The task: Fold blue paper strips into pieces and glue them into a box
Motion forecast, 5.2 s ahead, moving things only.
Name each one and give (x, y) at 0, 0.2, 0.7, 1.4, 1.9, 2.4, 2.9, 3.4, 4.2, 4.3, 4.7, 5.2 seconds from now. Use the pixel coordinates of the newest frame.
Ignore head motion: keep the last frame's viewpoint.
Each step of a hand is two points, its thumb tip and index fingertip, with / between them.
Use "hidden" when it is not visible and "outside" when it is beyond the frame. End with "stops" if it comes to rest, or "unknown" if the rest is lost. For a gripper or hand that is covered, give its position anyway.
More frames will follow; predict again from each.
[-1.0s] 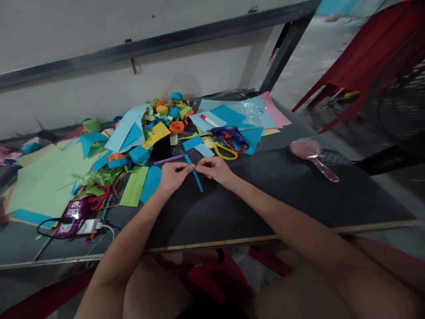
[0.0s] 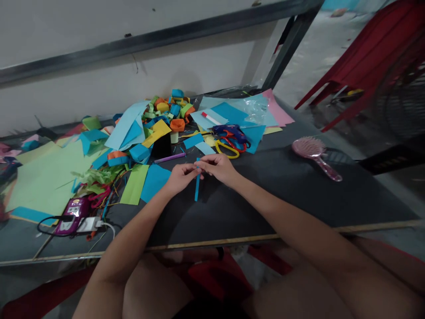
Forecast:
narrow folded blue paper strip: (198, 180) (197, 180) (193, 179) (196, 178) (195, 179) (197, 178) (196, 182) (198, 185) (204, 173) (204, 168) (199, 164) (201, 171)
left hand: (204, 170)/(202, 176) (200, 171)/(200, 177) (199, 167)/(199, 175) (197, 163)/(200, 172) (194, 166)/(188, 180) (199, 166)/(197, 174) (202, 167)/(199, 173) (202, 169)/(201, 174) (211, 185)/(209, 187) (211, 181)/(210, 184) (207, 176)/(204, 179) (209, 184)/(206, 190)
right hand: (196, 165)/(198, 168) (196, 164)/(198, 170) (201, 160)/(193, 160) (197, 164)/(197, 168) (196, 166)/(197, 166) (197, 162)/(197, 163) (197, 161)/(197, 163) (197, 164)/(199, 167) (205, 150)/(207, 156) (202, 153)/(202, 156) (196, 173)/(203, 173) (198, 162)/(202, 165)

